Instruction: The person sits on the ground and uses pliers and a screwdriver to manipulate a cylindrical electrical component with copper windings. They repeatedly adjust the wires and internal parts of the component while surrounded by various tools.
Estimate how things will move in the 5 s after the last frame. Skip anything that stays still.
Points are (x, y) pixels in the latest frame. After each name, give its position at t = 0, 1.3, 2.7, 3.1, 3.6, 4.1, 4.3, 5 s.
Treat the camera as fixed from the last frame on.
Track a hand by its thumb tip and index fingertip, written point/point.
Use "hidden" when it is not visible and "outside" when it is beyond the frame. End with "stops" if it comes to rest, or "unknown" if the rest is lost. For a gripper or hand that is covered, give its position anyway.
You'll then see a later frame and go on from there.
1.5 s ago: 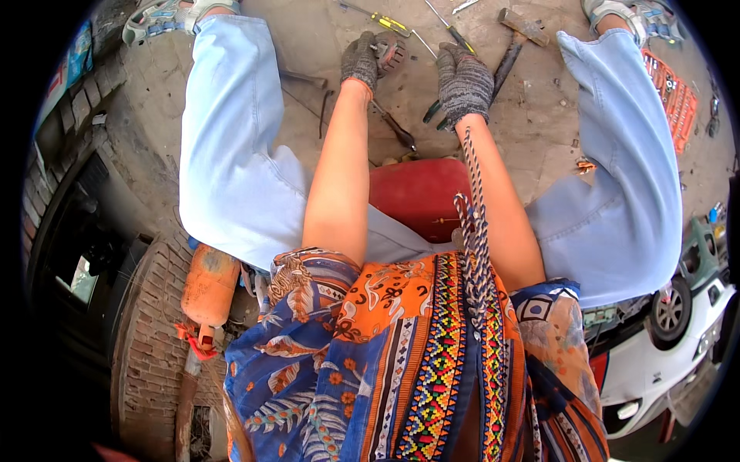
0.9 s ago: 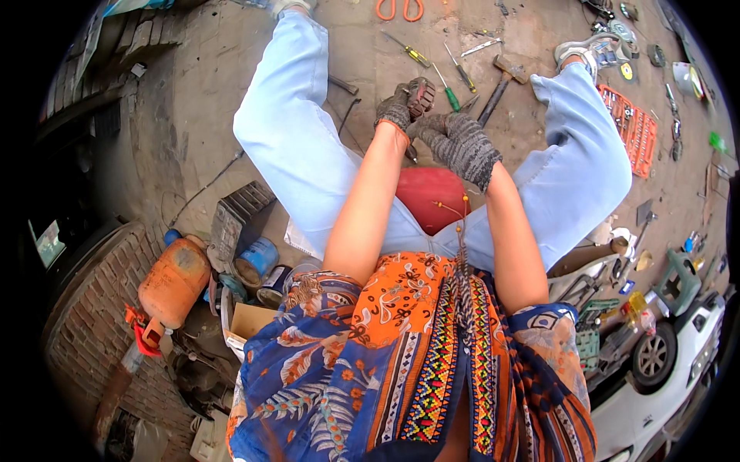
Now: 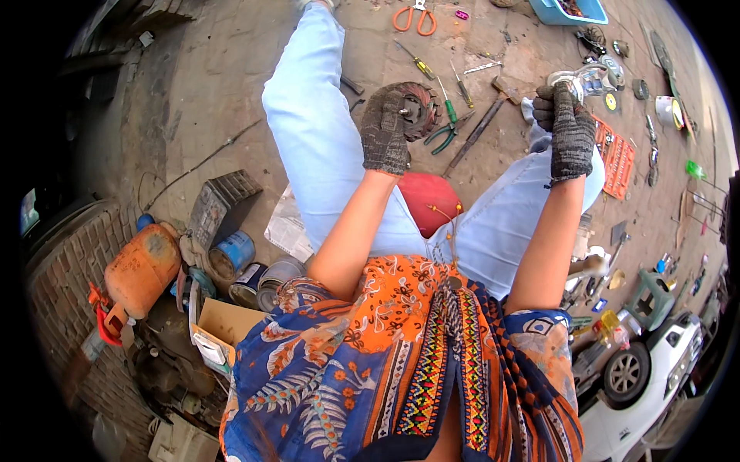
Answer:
cylindrical motor armature with copper windings: (414, 110) (401, 106) (387, 107) (353, 72) (371, 66) (411, 55) stops
thin copper wire coil: hidden hidden (517, 106) (541, 168) (545, 148) (550, 122) (547, 131) (504, 148)
left hand: (392, 97)/(398, 90) (374, 93)/(385, 91) (362, 92)/(368, 88) (331, 65)/(338, 61) (384, 43)/(369, 38) (531, 135)/(530, 105) (519, 144)/(523, 112) (498, 144)/(505, 112)
right hand: (553, 87)/(540, 89) (423, 152)/(418, 145) (544, 79)/(524, 70) (547, 151)/(541, 146) (588, 115)/(567, 95) (590, 143)/(530, 71) (488, 146)/(528, 77) (501, 127)/(469, 113)

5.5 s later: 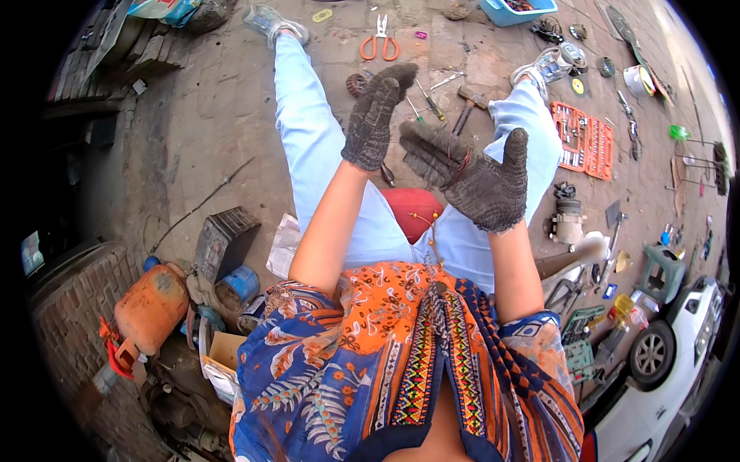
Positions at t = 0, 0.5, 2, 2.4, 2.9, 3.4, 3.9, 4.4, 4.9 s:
thin copper wire coil: (461, 166) (479, 139) (489, 174) (490, 182) (483, 182) (480, 172) (486, 161) (494, 201) (474, 198)
left hand: (397, 88)/(417, 78) (454, 160)/(452, 133) (465, 186)/(470, 164) (462, 201)/(466, 164) (469, 205)/(483, 166) (480, 198)/(488, 162) (482, 200)/(489, 183) (478, 175)/(497, 169) (431, 166)/(443, 154)
right hand: (524, 127)/(427, 123) (474, 143)/(444, 103) (480, 179)/(448, 130) (469, 195)/(431, 158) (459, 197)/(428, 159) (558, 179)/(467, 114) (514, 173)/(472, 114) (571, 205)/(468, 168) (478, 215)/(454, 207)

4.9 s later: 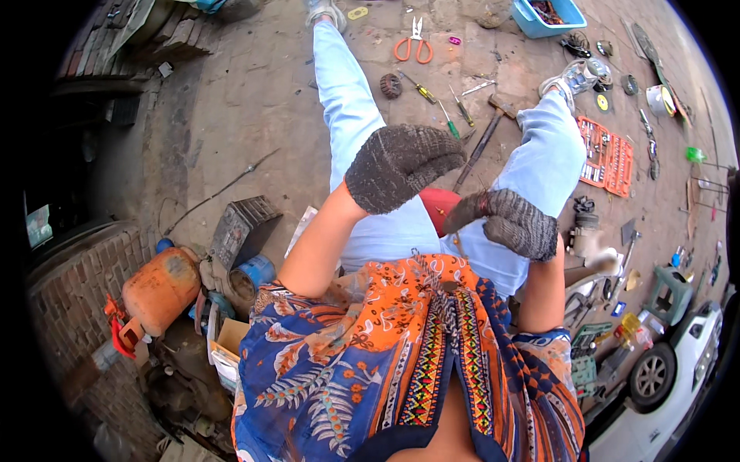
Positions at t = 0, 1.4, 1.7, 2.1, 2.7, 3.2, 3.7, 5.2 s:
thin copper wire coil: (486, 204) (514, 141) (536, 148) (554, 155) (600, 178) (490, 154) (493, 198) (528, 141)
left hand: (443, 170)/(455, 158) (462, 113)/(483, 124) (488, 220)/(500, 205) (496, 184)/(502, 138) (469, 175)/(482, 175) (468, 154)/(475, 153) (451, 168)/(454, 162) (461, 153)/(468, 142)
right hand: (490, 222)/(464, 212) (541, 146)/(511, 137) (571, 130)/(551, 106) (587, 142)/(583, 121) (627, 163)/(615, 138) (503, 135)/(480, 131) (475, 170)/(454, 186) (557, 119)/(533, 92)

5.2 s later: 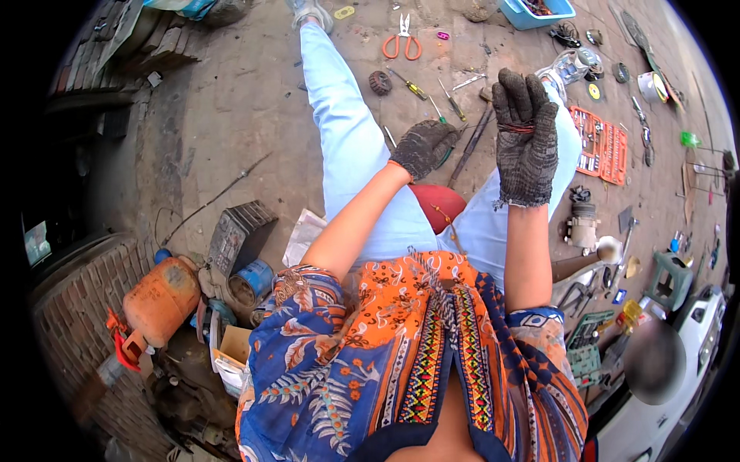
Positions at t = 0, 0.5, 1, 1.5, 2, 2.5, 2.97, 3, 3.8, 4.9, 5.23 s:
thin copper wire coil: (517, 129) (473, 149) (499, 139) (492, 132) (455, 131) (454, 146) (546, 91) (542, 94) (453, 138) (448, 207) (606, 123)
left hand: (450, 145)/(456, 133) (442, 106)/(455, 96) (471, 111)/(481, 104) (455, 154)/(463, 145) (419, 150)/(421, 130) (429, 128)/(438, 120) (440, 142)/(447, 142) (440, 143)/(447, 142) (414, 117)/(417, 114) (415, 100)/(425, 90) (444, 145)/(448, 147)
right hand: (545, 105)/(519, 79) (473, 124)/(437, 152) (528, 112)/(456, 115) (513, 97)/(475, 68) (437, 141)/(428, 127) (449, 169)/(422, 162) (517, 85)/(504, 61) (513, 94)/(500, 71) (527, 99)/(490, 104) (458, 247)/(426, 218) (626, 89)/(558, 30)

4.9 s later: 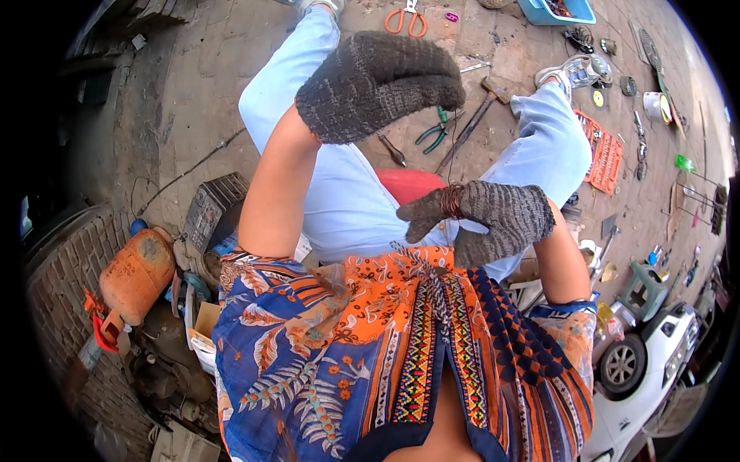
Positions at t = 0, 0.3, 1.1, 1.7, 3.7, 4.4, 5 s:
thin copper wire coil: (452, 202) (618, 142) (537, 111) (521, 123) (494, 167) (568, 130) (544, 100)
left hand: (433, 87)/(443, 78) (447, 135)/(449, 137) (504, 135)/(507, 116) (479, 137)/(483, 123) (464, 122)/(480, 123) (447, 149)/(456, 142) (449, 116)/(456, 120)
right hand: (457, 243)/(424, 209) (648, 120)/(594, 49) (479, 132)/(526, 67) (467, 140)/(498, 75) (499, 181)/(443, 149) (579, 152)/(565, 84) (601, 117)/(532, 41)

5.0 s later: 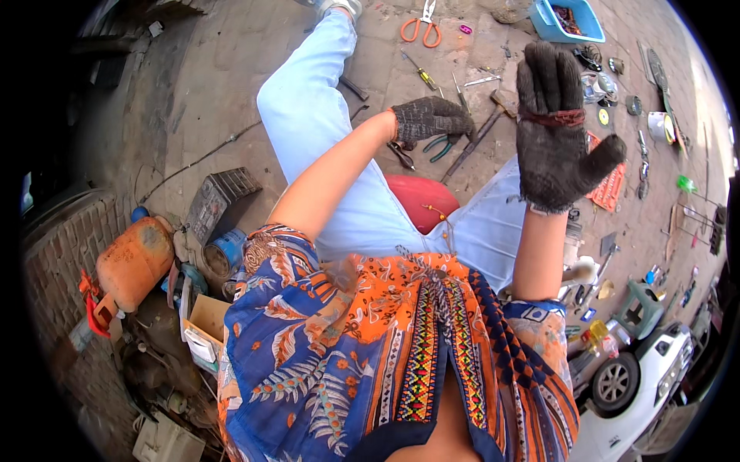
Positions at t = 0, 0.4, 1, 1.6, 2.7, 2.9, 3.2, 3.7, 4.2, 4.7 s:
cylindrical motor armature with copper windings: (407, 143) hidden hidden hidden (457, 129) (454, 122) (441, 108) (413, 91) (390, 86) (414, 95)
thin copper wire coil: (553, 118) (509, 162) (543, 135) (486, 144) (573, 183) (625, 214) (643, 213) (584, 166) (481, 266) (585, 158)
left hand: (462, 127)/(467, 131) (454, 122)/(468, 118) (458, 121)/(467, 119) (461, 130)/(462, 129) (445, 113)/(458, 117) (440, 96)/(453, 105) (421, 84)/(431, 87) (395, 73)/(403, 68) (359, 55)/(367, 82) (379, 59)/(399, 82)
right hand: (605, 135)/(546, 62) (554, 184)/(474, 164) (576, 168)/(495, 111) (465, 156)/(469, 159) (621, 198)/(599, 231) (673, 246)/(649, 281) (689, 253)/(695, 225) (543, 178)/(570, 150) (504, 297)/(457, 246) (639, 174)/(616, 96)

